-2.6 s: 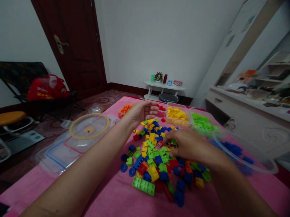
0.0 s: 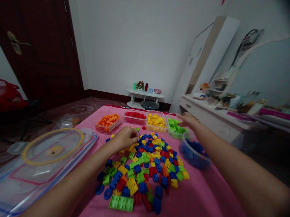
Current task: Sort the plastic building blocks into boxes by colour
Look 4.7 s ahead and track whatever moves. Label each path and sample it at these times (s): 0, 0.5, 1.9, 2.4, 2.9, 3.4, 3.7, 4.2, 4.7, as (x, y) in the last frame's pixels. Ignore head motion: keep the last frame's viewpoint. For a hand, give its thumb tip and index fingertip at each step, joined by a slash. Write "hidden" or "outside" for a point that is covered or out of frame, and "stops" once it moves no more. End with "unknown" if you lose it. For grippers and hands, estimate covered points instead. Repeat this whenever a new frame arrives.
second handful of green blocks: hidden hidden (147, 162) (151, 151) (155, 155) (157, 157) (156, 159) (160, 156) (157, 158)
small yellow block: hidden hidden hidden hidden (155, 148) (156, 148) (153, 154) (142, 160) (142, 160)
left hand: (137, 140)/(138, 141) (136, 146)/(138, 147) (132, 158)/(137, 156) (128, 157)/(135, 159) (146, 143)/(153, 140) (144, 143)/(151, 143) (156, 159)/(157, 155) (150, 140)/(148, 134) (141, 123)/(156, 129)
right hand: (176, 113)/(179, 112) (182, 158)/(179, 161) (149, 165)/(143, 160) (154, 151)/(153, 150) (158, 143)/(150, 147) (159, 141)/(150, 147) (155, 146)/(147, 149) (158, 143)/(150, 148) (156, 143)/(151, 150)

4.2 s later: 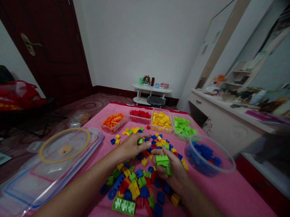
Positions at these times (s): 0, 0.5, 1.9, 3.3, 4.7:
second handful of green blocks: (164, 163) (160, 164) (186, 129) hidden hidden
left hand: (153, 145)/(152, 137) (143, 129)/(160, 133) (133, 125)/(141, 131) (136, 128)/(135, 124) (139, 145)/(136, 145)
right hand: (162, 148)/(154, 152) (159, 148)/(154, 155) (177, 128)/(179, 127) (163, 127)/(161, 125) (149, 144)/(147, 142)

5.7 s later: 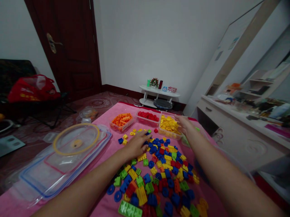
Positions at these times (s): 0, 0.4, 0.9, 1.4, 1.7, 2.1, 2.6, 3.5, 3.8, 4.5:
handful of blue blocks: hidden hidden hidden hidden (156, 152) (153, 149) (162, 139) (171, 141) (232, 142) hidden
left hand: (147, 146)/(153, 136) (144, 147)/(147, 145) (152, 149)/(153, 146) (147, 164)/(150, 150) (152, 157)/(151, 152) (143, 154)/(147, 151) (146, 157)/(152, 156) (161, 142)/(166, 139) (160, 144)/(165, 145) (160, 149)/(164, 151)
right hand: (174, 115)/(175, 115) (151, 149)/(153, 136) (163, 150)/(158, 150) (156, 154)/(153, 145) (155, 154)/(155, 151) (154, 152)/(150, 148) (161, 139)/(162, 135) (174, 132)/(171, 132) (232, 129)/(225, 130) (223, 177)/(231, 182)

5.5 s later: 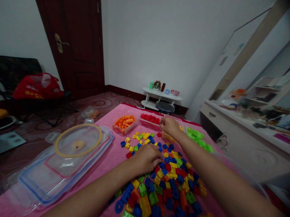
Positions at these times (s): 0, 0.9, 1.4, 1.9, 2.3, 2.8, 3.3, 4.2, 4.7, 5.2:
handful of red blocks: hidden hidden hidden hidden (162, 155) (158, 156) (168, 149) (172, 155) (162, 157) (165, 157)
left hand: (159, 161)/(163, 162) (158, 162)/(160, 162) (161, 167)/(164, 166) (151, 164)/(157, 161) (149, 148)/(152, 146) (146, 156)/(152, 154) (144, 157)/(146, 153) (123, 160)/(129, 155) (159, 151)/(163, 146) (167, 155)/(169, 150)
right hand: (163, 124)/(161, 123) (165, 128)/(166, 129) (190, 176)/(184, 172) (171, 167)/(163, 152) (169, 156)/(159, 151) (162, 161)/(153, 153) (164, 150)/(164, 144) (171, 145)/(169, 144) (168, 144)/(160, 148) (167, 144)/(162, 145)

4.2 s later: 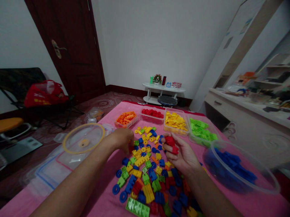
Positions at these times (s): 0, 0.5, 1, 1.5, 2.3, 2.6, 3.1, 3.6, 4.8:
handful of red blocks: (171, 145) (162, 147) (165, 147) (161, 140) (147, 111) hidden hidden hidden hidden
left hand: (126, 153)/(132, 148) (158, 142)/(163, 137) (167, 145)/(169, 141) (150, 132)/(159, 136) (143, 105)/(148, 104) (148, 95)/(151, 100) (157, 130)/(159, 127) (144, 131)/(146, 129) (137, 144)/(141, 142)
right hand: (171, 135)/(168, 135) (168, 135)/(160, 139) (167, 135)/(161, 137) (167, 131)/(162, 131) (205, 122)/(195, 124) (204, 123)/(195, 127) (190, 126)/(182, 131) (184, 148)/(181, 149) (182, 150)/(181, 150)

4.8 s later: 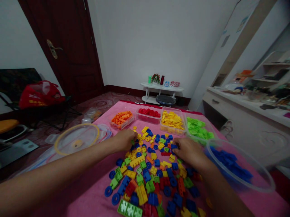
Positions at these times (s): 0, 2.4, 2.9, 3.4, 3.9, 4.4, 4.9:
third handful of green blocks: hidden (169, 145) (210, 118) hidden hidden hidden hidden
left hand: (132, 144)/(136, 142) (174, 149)/(174, 132) (160, 130)/(163, 127) (158, 130)/(161, 127) (153, 134)/(156, 135) (152, 177)/(162, 174) (144, 182)/(154, 164)

